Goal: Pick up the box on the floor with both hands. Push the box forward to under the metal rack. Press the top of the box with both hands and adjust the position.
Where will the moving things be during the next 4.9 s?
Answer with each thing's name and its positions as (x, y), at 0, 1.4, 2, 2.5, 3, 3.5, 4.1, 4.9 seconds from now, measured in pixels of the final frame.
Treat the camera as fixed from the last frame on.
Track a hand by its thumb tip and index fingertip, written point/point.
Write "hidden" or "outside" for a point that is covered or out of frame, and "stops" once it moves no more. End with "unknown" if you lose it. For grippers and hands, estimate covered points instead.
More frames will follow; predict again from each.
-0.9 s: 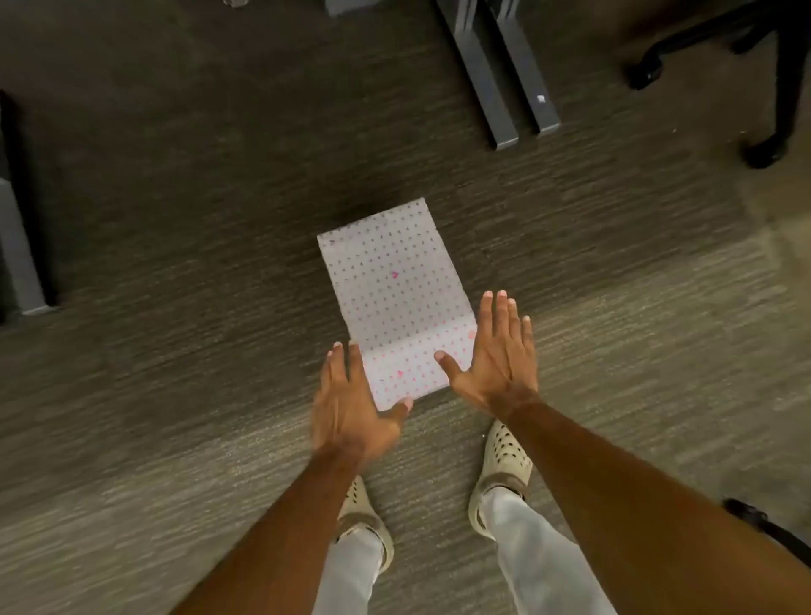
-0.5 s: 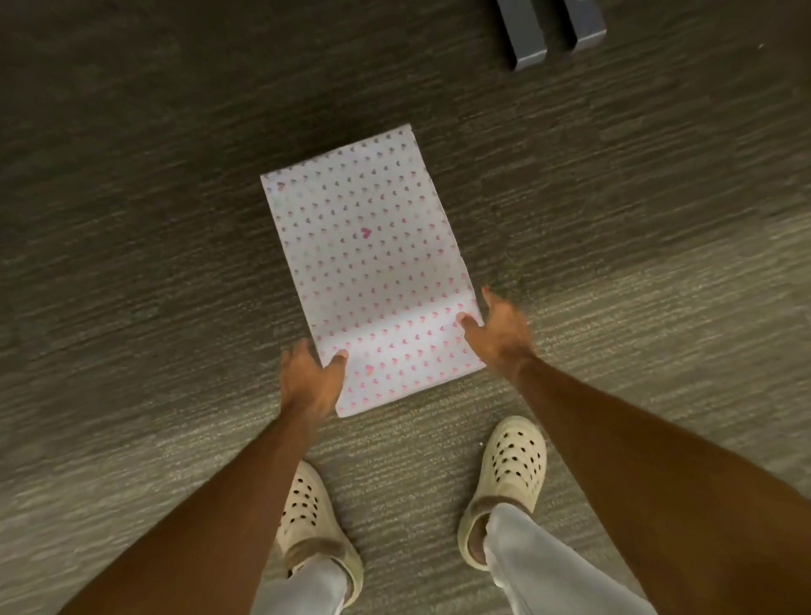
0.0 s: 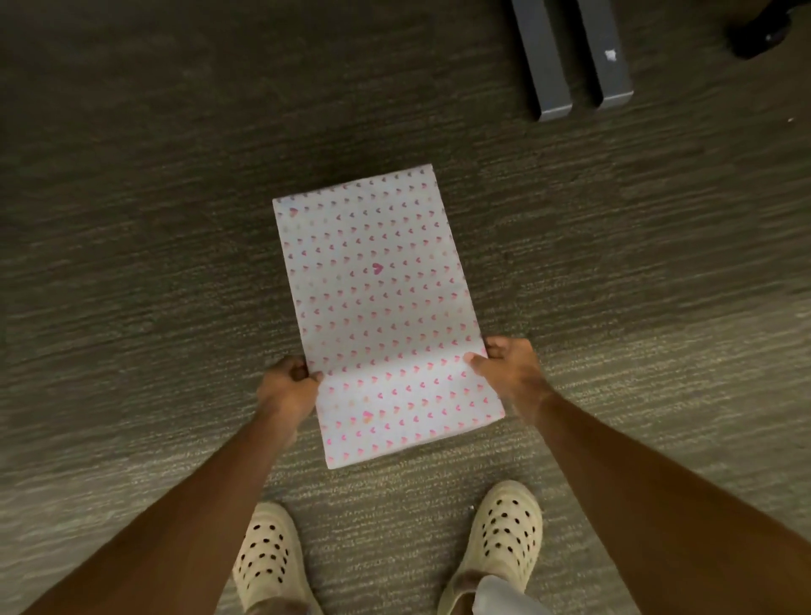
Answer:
white box with pink hearts: (385, 311) (384, 79) (373, 45) (372, 44) (369, 35) (369, 35) (369, 35) (372, 49)
left hand: (319, 374)/(318, 368) (311, 117)/(314, 113) (304, 73)/(304, 72) (308, 76)/(309, 75) (338, 62)/(292, 9) (360, 44)/outside (362, 48)/outside (317, 89)/(280, 70)
right hand: (465, 354)/(472, 347) (452, 95)/(457, 94) (434, 60)/(443, 57) (435, 64)/(440, 62) (413, 54)/outside (376, 37)/outside (378, 38)/outside (418, 47)/(439, 37)

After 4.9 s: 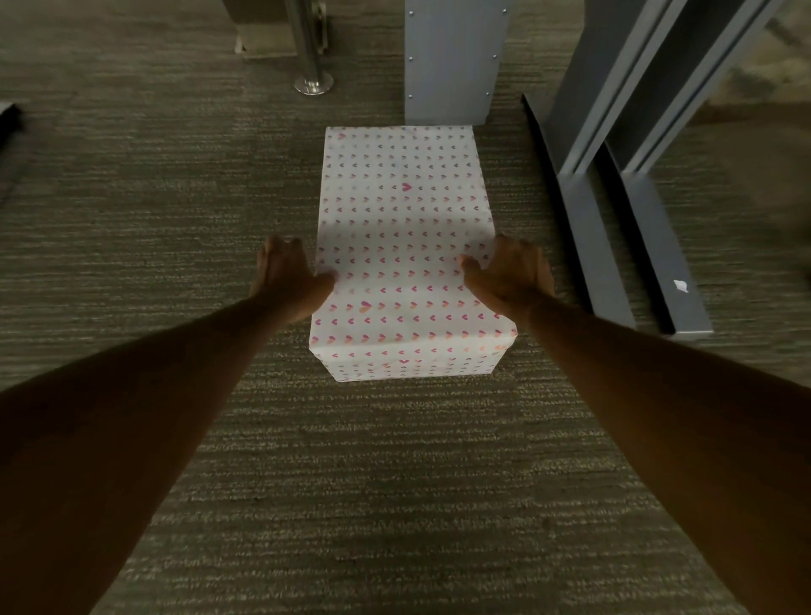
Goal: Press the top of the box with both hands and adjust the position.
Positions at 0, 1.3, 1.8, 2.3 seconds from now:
white box with pink hearts: (408, 249) (501, 217) (530, 224) (534, 227)
left hand: (334, 275)/(298, 247) (420, 227)/(425, 221) (452, 231)/(450, 224) (456, 235)/(453, 230)
right hand: (462, 256)/(489, 246) (565, 217)/(571, 224) (595, 219)/(599, 224) (600, 223)/(605, 227)

